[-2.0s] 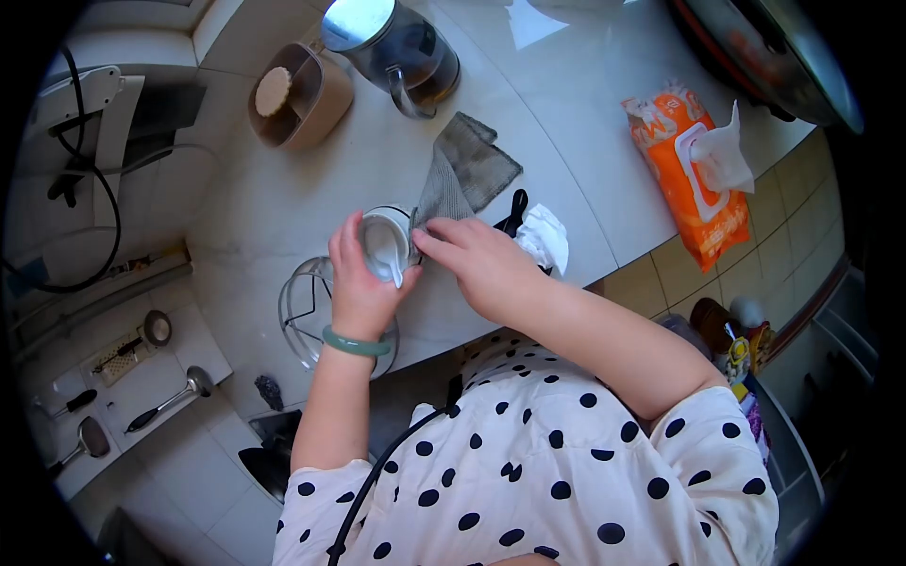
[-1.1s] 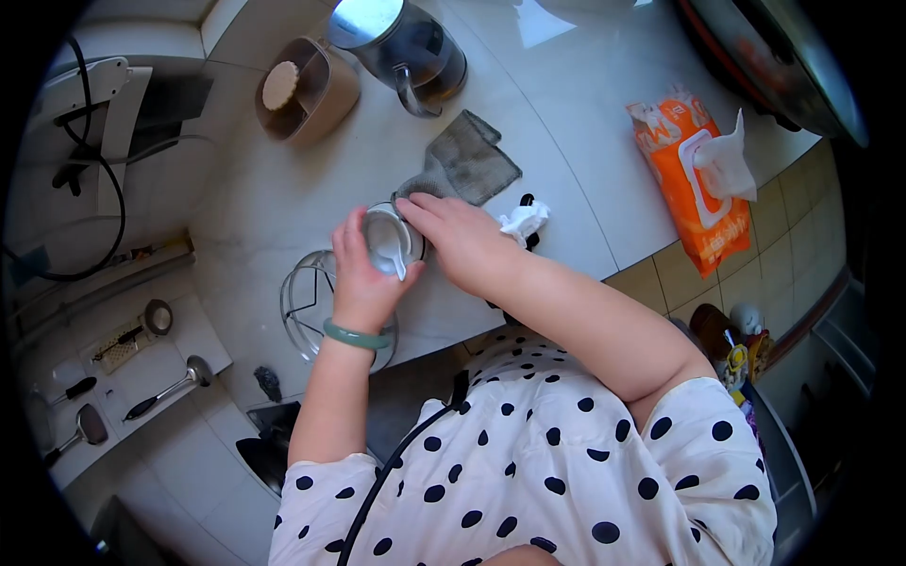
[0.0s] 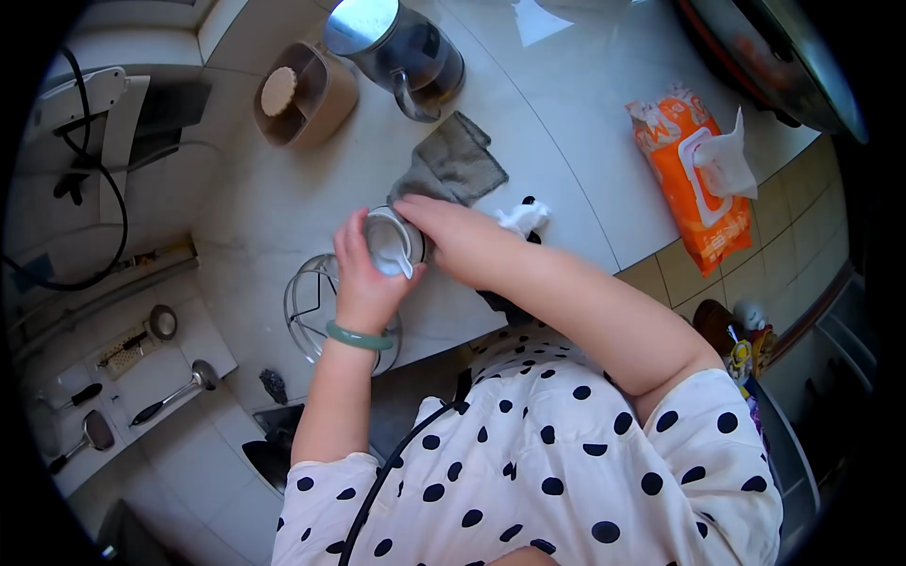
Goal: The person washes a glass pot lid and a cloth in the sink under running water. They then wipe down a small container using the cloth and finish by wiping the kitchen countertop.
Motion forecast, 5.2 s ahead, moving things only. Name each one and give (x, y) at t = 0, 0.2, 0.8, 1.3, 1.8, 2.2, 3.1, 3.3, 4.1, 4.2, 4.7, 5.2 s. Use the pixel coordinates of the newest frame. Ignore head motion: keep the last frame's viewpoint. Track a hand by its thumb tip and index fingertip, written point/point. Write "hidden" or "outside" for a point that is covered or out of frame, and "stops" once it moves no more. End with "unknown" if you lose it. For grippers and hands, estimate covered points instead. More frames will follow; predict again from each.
small white ceramic jar with spoon: (392, 238) (393, 238) (392, 241) (392, 242) (392, 235) (395, 231) (391, 224) (387, 223) (387, 220) (395, 219) (388, 228) (394, 227)
right hand: (434, 240)/(402, 207) (433, 249)/(413, 214) (392, 210)/(392, 207) (402, 219)/(400, 207) (432, 235)/(396, 201) (441, 228)/(407, 199) (433, 232)/(406, 188) (442, 259)/(425, 212) (439, 255)/(424, 213) (436, 235)/(421, 198) (449, 264)/(420, 229) (427, 203)/(403, 180)

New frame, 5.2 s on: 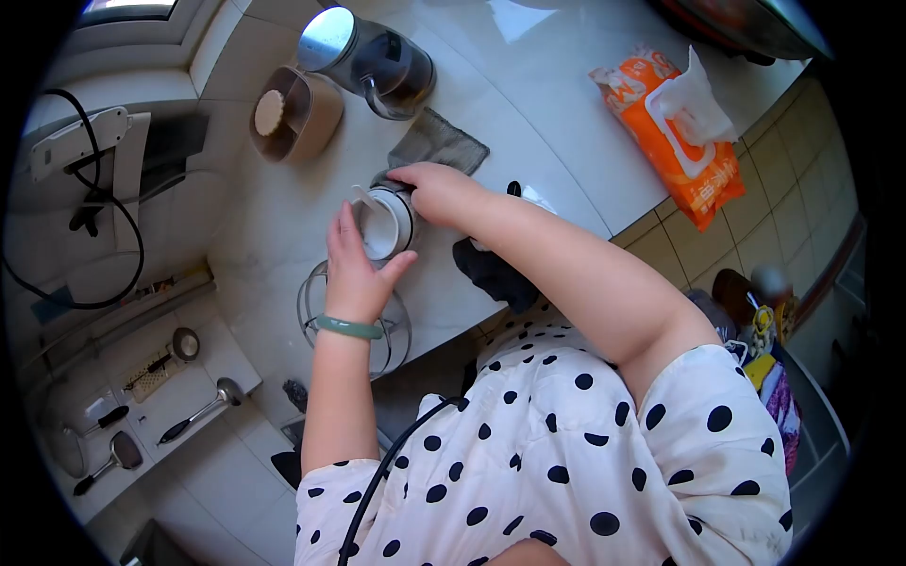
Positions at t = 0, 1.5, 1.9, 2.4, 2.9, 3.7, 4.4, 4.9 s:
small white ceramic jar with spoon: (385, 221) (364, 221) (374, 221) (367, 224) (366, 227) (371, 230) stops
grey dishcloth: (436, 147) (434, 161) (437, 172) (432, 165) (430, 157) (431, 168) (432, 156) (432, 160)
left hand: (402, 253)/(347, 203) (389, 242)/(334, 204) (395, 246)/(335, 209) (395, 245)/(335, 209) (399, 244)/(337, 207) (393, 255)/(338, 220) (371, 276)/(364, 205) (381, 267)/(354, 201)
right hand: (414, 195)/(391, 178) (402, 229)/(384, 202) (399, 228)/(401, 206) (405, 239)/(389, 206) (403, 228)/(371, 198) (430, 249)/(406, 217) (419, 206)/(420, 197) (413, 230)/(391, 209)

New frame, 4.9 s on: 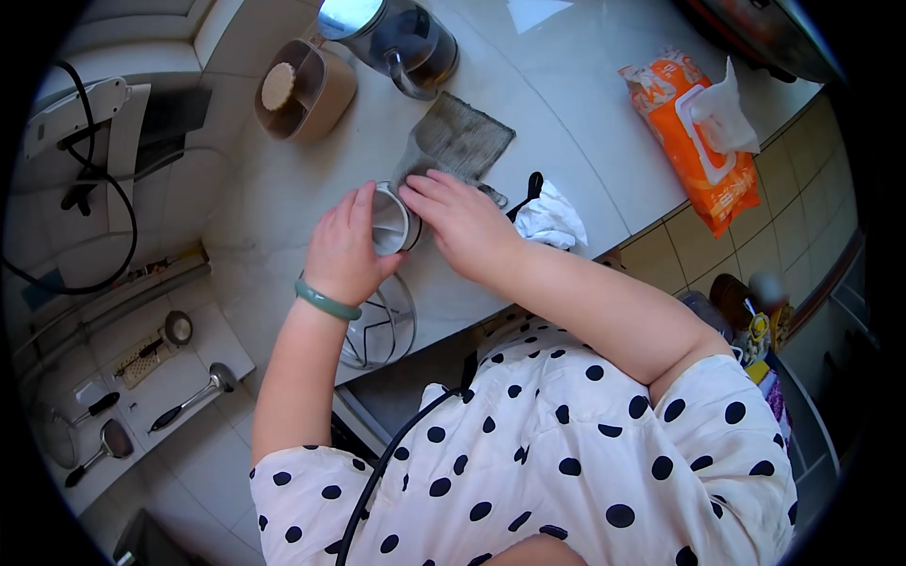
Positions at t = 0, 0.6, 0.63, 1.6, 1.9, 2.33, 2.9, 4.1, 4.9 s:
grey dishcloth: (454, 144) (449, 140) (450, 141) (459, 146) (455, 144) (454, 141) (451, 153) (480, 150) (476, 160)
right hand: (431, 217)/(408, 193) (419, 207)/(390, 181) (420, 209)/(393, 182) (447, 234)/(431, 199) (428, 224)/(407, 185) (420, 204)/(398, 168) (431, 233)/(407, 203) (445, 180)/(427, 157) (426, 204)/(424, 187)

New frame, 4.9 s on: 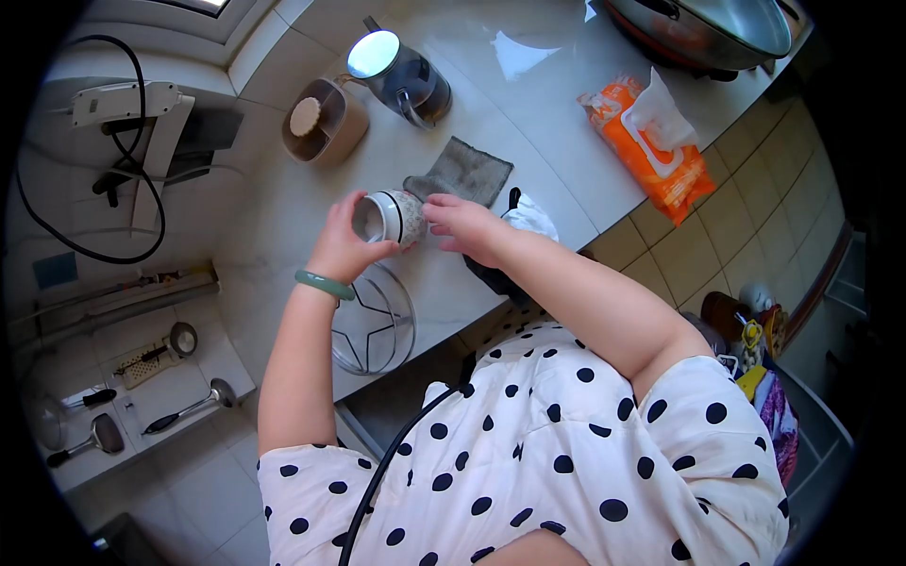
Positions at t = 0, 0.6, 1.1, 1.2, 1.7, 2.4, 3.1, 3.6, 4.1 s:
small white ceramic jar with spoon: (391, 219) (363, 225) (394, 231) (408, 244) (408, 273) (399, 251) (408, 242) (415, 235) (415, 237)
grey dishcloth: (464, 174) (464, 174) (464, 174) (464, 174) (464, 174) (495, 117) stops
crumpled white wipe: (531, 218) (531, 218) (531, 218) (531, 218) (531, 218) (531, 218) (419, 223) (451, 183) (483, 144)
left hand: (388, 246)/(360, 191) (292, 329)/(278, 216) (413, 277)/(337, 219) (436, 285)/(334, 243) (436, 297)/(353, 260) (413, 264)/(355, 238) (433, 254)/(375, 224) stops
right hand: (426, 208)/(424, 200) (400, 158)/(347, 203) (409, 154)/(371, 210) (417, 177)/(386, 228) (407, 222)/(392, 260) (466, 141)/(463, 148) (431, 231)/(428, 220) (476, 160)/(462, 151) (505, 188)/(492, 169)

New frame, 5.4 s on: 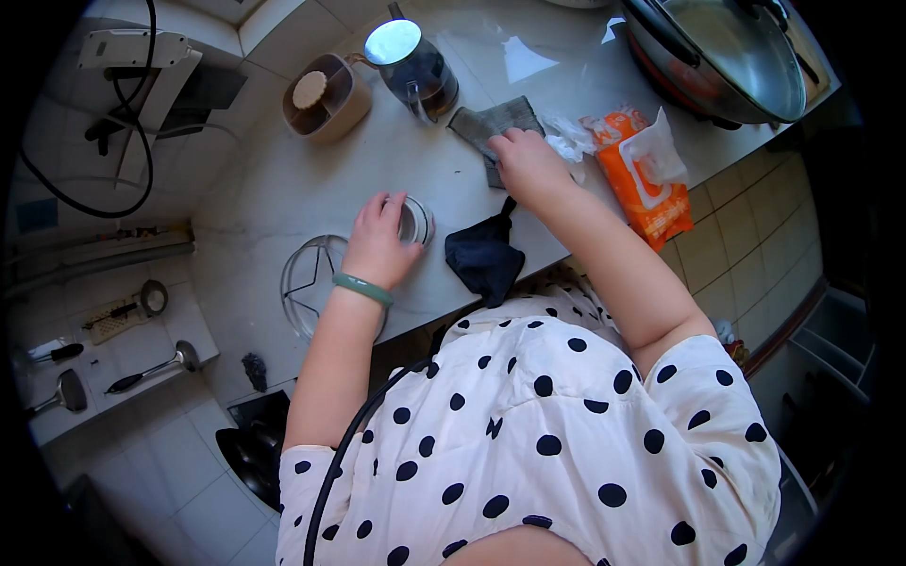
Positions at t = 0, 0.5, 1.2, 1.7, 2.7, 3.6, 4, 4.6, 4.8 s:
small white ceramic jar with spoon: (409, 222) (415, 213) (447, 199) (448, 199) (424, 198) (416, 198) (417, 234) (416, 241) (418, 242)
grey dishcloth: (497, 130) (510, 132) (512, 138) (507, 143) (501, 147) (492, 153) stops
black cloth: (484, 258) (484, 258) (484, 258) (484, 258) (484, 258) (484, 258) (449, 209) (447, 238) (443, 238)
left hand: (415, 245)/(399, 194) (420, 230)/(396, 189) (457, 215)/(430, 177) (457, 214)/(431, 174) (432, 194)/(396, 177) (420, 190)/(388, 180) (429, 251)/(397, 204) stops
right hand: (511, 164)/(497, 146) (512, 188)/(507, 181) (480, 202)/(469, 190) (489, 216)/(473, 189) (480, 202)/(468, 181) (489, 266)/(482, 254) (445, 187)/(441, 173) (407, 215)/(396, 208) (399, 213)/(390, 208)

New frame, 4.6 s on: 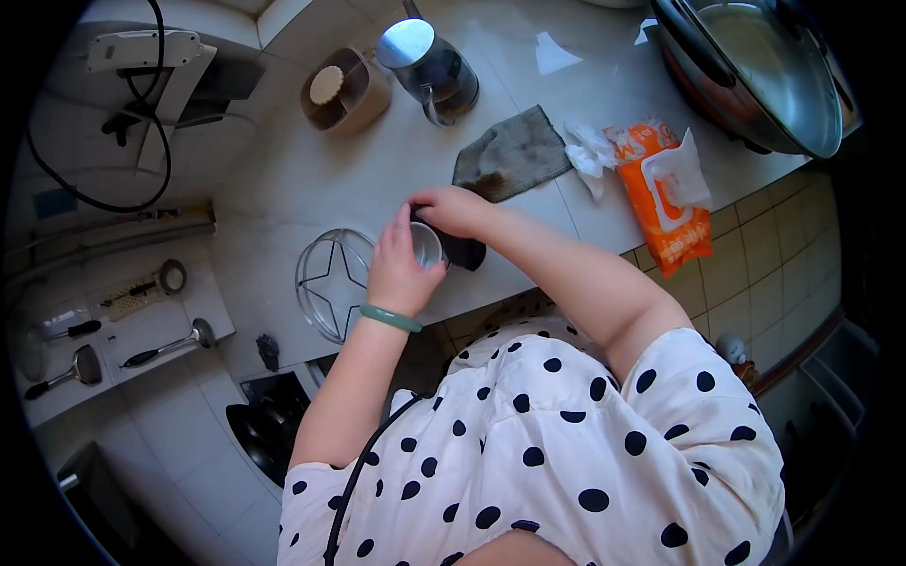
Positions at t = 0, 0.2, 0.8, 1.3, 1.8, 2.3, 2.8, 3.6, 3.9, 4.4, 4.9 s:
small white ceramic jar with spoon: (425, 248) (427, 249) (440, 251) (434, 255) (423, 263) (413, 258) (412, 260) (405, 257) stops
black cloth: (457, 243) (454, 243) (501, 246) (456, 244) (454, 251) (465, 271) (467, 266) (436, 244) (433, 248) (435, 247) (455, 253)
left hand: (438, 262)/(402, 206) (438, 262)/(400, 207) (426, 277)/(455, 235) (443, 287)/(407, 250) (448, 282)/(390, 254) (432, 284)/(379, 255) (411, 288)/(375, 254) (418, 285)/(373, 250) (420, 286)/(369, 256) (429, 283)/(376, 237) (414, 283)/(367, 242)
right hand: (419, 219)/(408, 210) (411, 216)/(403, 209) (493, 234)/(497, 209) (444, 222)/(445, 211) (426, 221)/(427, 216) (462, 257)/(458, 246) (453, 237)/(450, 228) (410, 220)/(415, 219) (404, 223)/(407, 224) (408, 224)/(409, 219) (456, 212)/(445, 216)

